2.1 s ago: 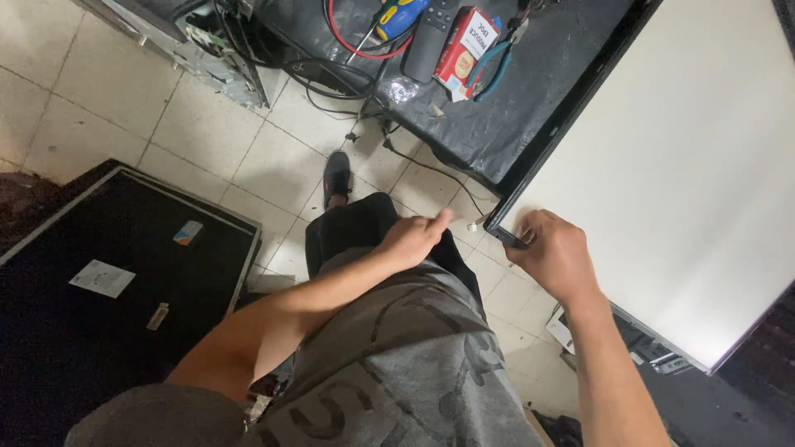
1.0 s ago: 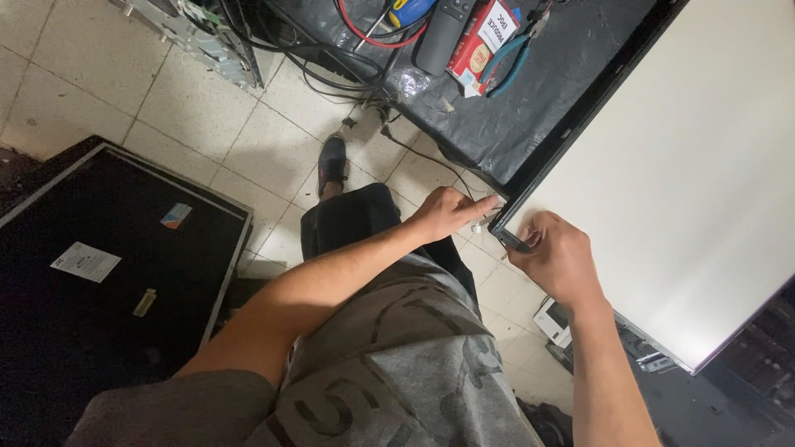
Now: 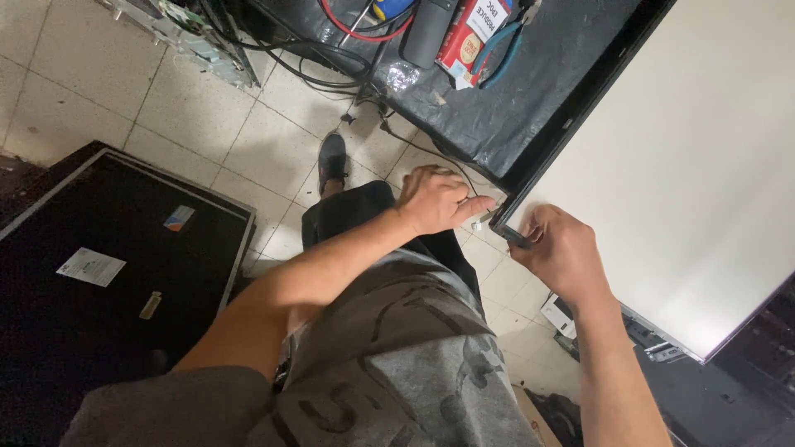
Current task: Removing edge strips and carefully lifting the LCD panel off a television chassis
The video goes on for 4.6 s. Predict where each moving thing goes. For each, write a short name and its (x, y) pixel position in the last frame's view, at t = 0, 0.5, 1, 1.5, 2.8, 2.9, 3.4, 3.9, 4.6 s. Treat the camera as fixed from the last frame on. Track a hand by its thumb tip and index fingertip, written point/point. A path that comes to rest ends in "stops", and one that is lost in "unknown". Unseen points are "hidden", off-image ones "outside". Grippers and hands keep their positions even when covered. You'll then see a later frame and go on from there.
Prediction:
orange and black screwdriver: (482, 211) (419, 180) (485, 219) (605, 319) (517, 273) (522, 273) (527, 267) (540, 268) (542, 243)
left hand: (491, 203)/(450, 206) (424, 185)/(384, 196) (504, 205)/(483, 210) (619, 328)/(591, 323) (570, 294)/(568, 269) (569, 287)/(569, 263) (567, 275)/(566, 256) (563, 271)/(566, 254) (563, 270)/(563, 250)
right hand: (505, 251)/(530, 236) (486, 236)/(514, 231) (482, 233)/(514, 228) (535, 327)/(525, 304) (510, 280)/(504, 269) (518, 280)/(514, 268) (525, 272)/(523, 262) (540, 271)/(537, 264) (537, 244)/(539, 244)

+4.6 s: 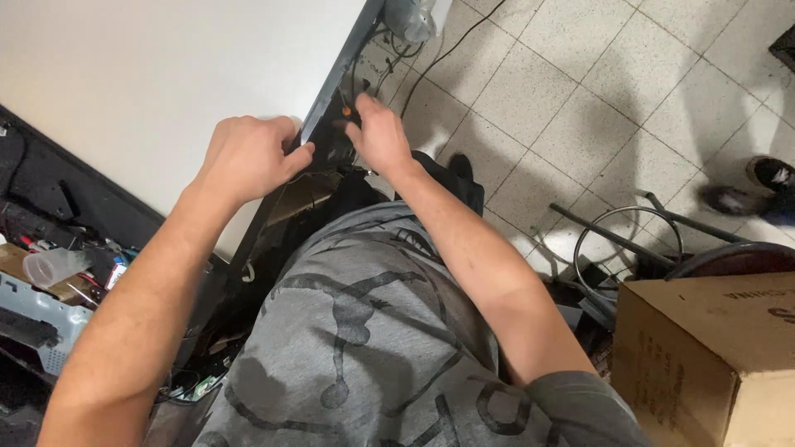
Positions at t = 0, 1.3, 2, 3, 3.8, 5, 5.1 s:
orange and black screwdriver: (348, 112) (358, 114) (356, 106) (369, 188) (364, 125) (350, 111) (344, 111)
left hand: (314, 142)/(282, 158) (318, 145)/(280, 161) (315, 141)/(282, 156) (309, 143)/(284, 156) (315, 140)/(293, 147) stops
right hand: (347, 122)/(354, 112) (363, 128)/(366, 122) (358, 95)/(348, 97) (360, 164)/(352, 173) (369, 122)/(357, 131) (340, 103)/(331, 103) (334, 106)/(326, 107)

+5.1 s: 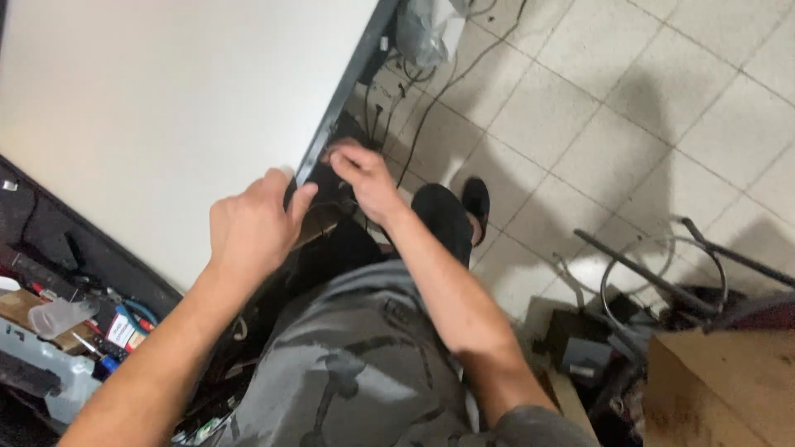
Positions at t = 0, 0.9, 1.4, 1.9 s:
left hand: (312, 188)/(281, 200) (316, 187)/(284, 205) (314, 187)/(292, 194) (322, 326)/(313, 337)
right hand: (329, 152)/(321, 152) (346, 157)/(336, 159) outside unknown

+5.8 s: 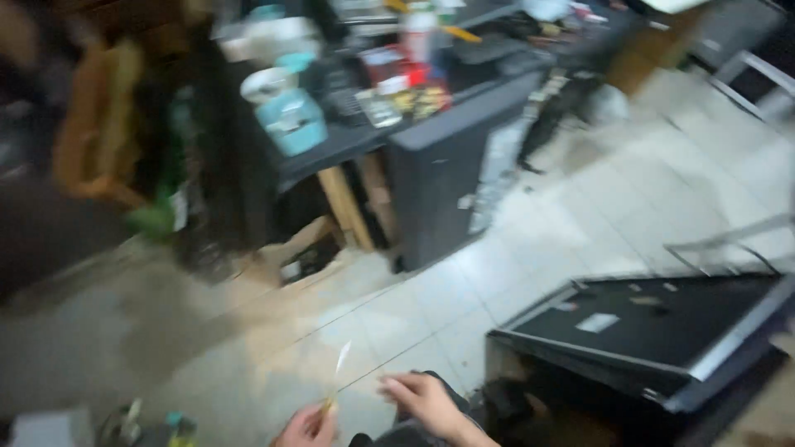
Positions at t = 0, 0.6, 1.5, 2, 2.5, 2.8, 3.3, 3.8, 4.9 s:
thin yellow screwdriver: hidden (571, 222) (736, 77) (716, 31) (706, 32) (709, 29) (712, 27) (705, 23) (702, 22)
right hand: (392, 383)/(385, 392) (700, 231)/(646, 233) (741, 69)/(728, 77) (719, 28)/(708, 36) (711, 30)/(699, 35) (715, 28)/(702, 34) (718, 23)/(705, 30) (708, 20)/(700, 23) (704, 20)/(699, 21)

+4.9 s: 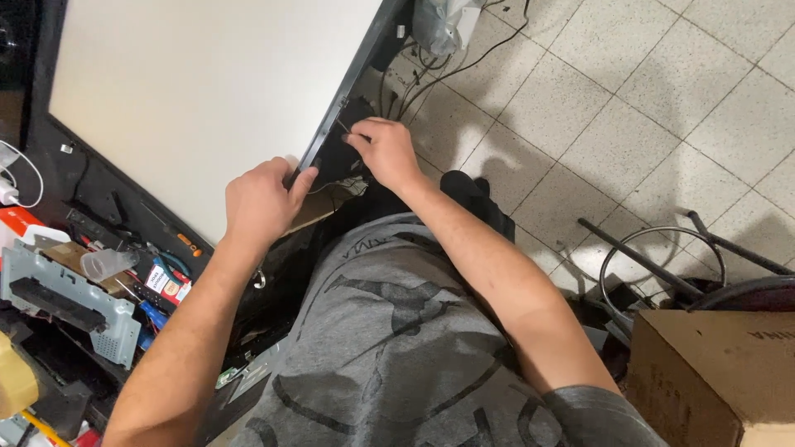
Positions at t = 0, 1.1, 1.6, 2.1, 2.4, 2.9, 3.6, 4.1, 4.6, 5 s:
thin yellow screwdriver: (352, 135) (348, 143) (351, 118) (344, 129) (348, 118) (350, 123) (376, 120) (418, 95) (427, 3) outside
left hand: (314, 170)/(289, 187) (312, 169)/(289, 186) (311, 165)/(289, 186) (310, 163)/(290, 183) (309, 163)/(289, 183) (312, 163)/(289, 184) (309, 167)/(289, 174) (401, 14)/(355, 33) outside/(365, 11) outside/(371, 2)
right hand: (350, 134)/(348, 132) (344, 134)/(350, 142) (349, 126)/(353, 133) (341, 137)/(351, 149) (345, 124)/(352, 140) (356, 129)/(365, 145) (375, 126)/(380, 138) (414, 103)/(416, 114) (428, 8)/(424, 9) outside

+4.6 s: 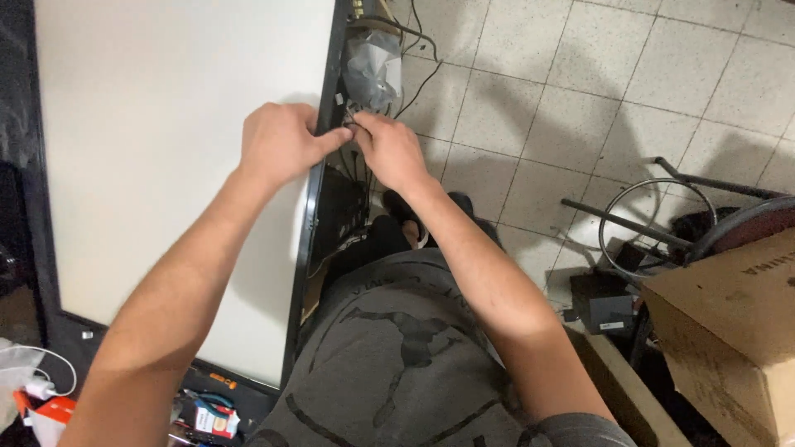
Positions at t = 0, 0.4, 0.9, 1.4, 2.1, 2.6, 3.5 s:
thin yellow screwdriver: (354, 122) (352, 99) (354, 84) (347, 77) (343, 81) (346, 75) (356, 75)
right hand: (356, 127)/(353, 124) (357, 104)/(352, 98) (354, 85)/(350, 85) (352, 79)/(344, 82) (346, 82)/(350, 98) (355, 80)/(355, 97) (359, 80)/(350, 79)

